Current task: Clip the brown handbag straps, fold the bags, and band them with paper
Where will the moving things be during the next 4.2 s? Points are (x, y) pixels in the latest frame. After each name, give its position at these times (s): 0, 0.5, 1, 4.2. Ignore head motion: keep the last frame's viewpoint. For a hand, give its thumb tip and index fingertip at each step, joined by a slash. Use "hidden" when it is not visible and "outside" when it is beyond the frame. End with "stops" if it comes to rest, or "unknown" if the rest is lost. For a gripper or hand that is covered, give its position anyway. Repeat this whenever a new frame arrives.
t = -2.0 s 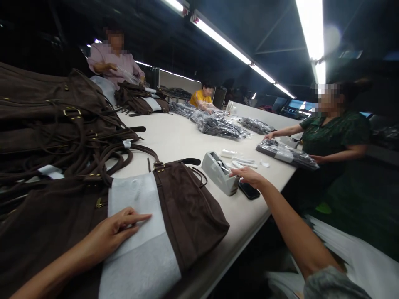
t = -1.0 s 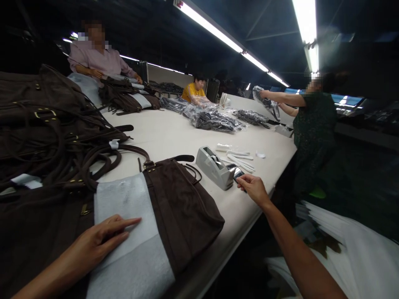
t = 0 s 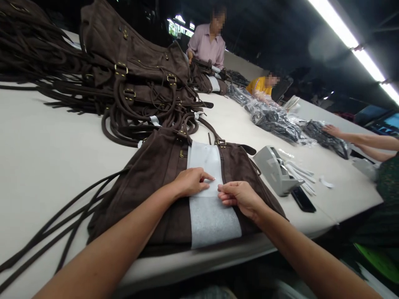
left hand: (207, 187)/(214, 180) (207, 187)/(214, 180) (208, 187)/(213, 180) (214, 181)/(212, 178)
right hand: (218, 187)/(220, 191) (215, 195)/(222, 202) (231, 220)/(248, 218) (308, 197)/(306, 199)

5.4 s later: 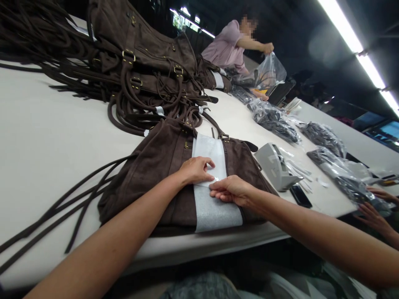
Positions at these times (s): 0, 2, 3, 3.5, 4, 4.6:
left hand: (214, 178)/(214, 168) (215, 169)/(210, 166) (206, 171)/(213, 167) (207, 167)/(211, 165) (201, 179)/(212, 166) (202, 180)/(212, 167)
right hand: (210, 187)/(211, 190) (306, 180)/(305, 186) (227, 178)/(227, 182) (200, 180)/(201, 183) unknown

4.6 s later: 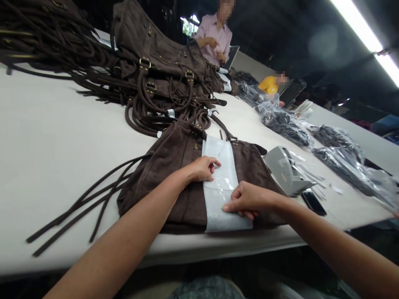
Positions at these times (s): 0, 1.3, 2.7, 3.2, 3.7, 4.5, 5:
brown handbag with white paper band: (203, 179) (276, 135) (199, 172) (198, 173) (207, 171) (199, 173) (196, 169)
left hand: (212, 181)/(221, 168) (301, 170)/(317, 139) (151, 172)/(150, 165) unknown
right hand: (222, 213)/(242, 216) outside (277, 191)/(268, 196) (274, 185)/(272, 179) (296, 225)/(293, 210) (277, 229)/(276, 216) (282, 218)/(269, 219)

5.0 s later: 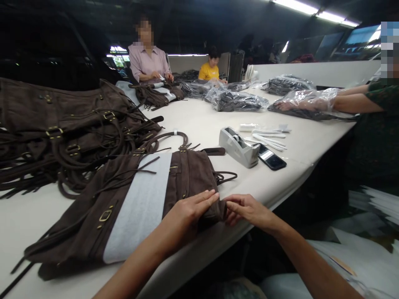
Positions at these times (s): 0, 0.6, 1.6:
brown handbag with white paper band: (137, 206) (138, 207) (150, 191)
left hand: (196, 211)/(221, 196) (197, 220)/(213, 196) (226, 211)/(231, 194)
right hand: (224, 206)/(221, 210) (217, 214)/(207, 191) (204, 199)/(206, 192)

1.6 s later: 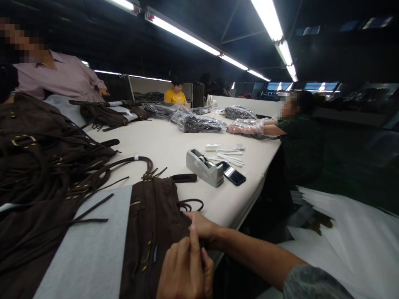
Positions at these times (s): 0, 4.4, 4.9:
brown handbag with white paper band: (94, 249) (182, 143) (175, 137)
right hand: (174, 237)/(176, 226) (165, 157)/(160, 149) (77, 148)/(82, 147)

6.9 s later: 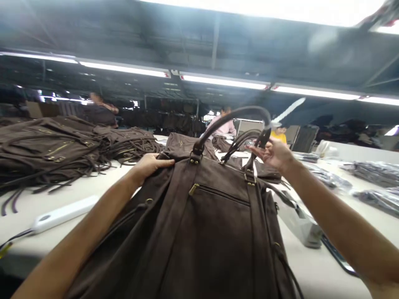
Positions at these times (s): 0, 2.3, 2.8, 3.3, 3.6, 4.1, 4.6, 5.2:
brown handbag with brass buckles: (206, 228) (226, 233) (226, 237) (209, 222) (208, 226) (211, 232) (211, 238) (214, 240)
left hand: (177, 163)/(173, 163) (185, 224)/(175, 224) (166, 221)/(167, 227) (178, 227)/(183, 228) (186, 234)/(193, 234) (185, 226)/(193, 234) (167, 231)/(167, 243) (166, 235)/(169, 233)

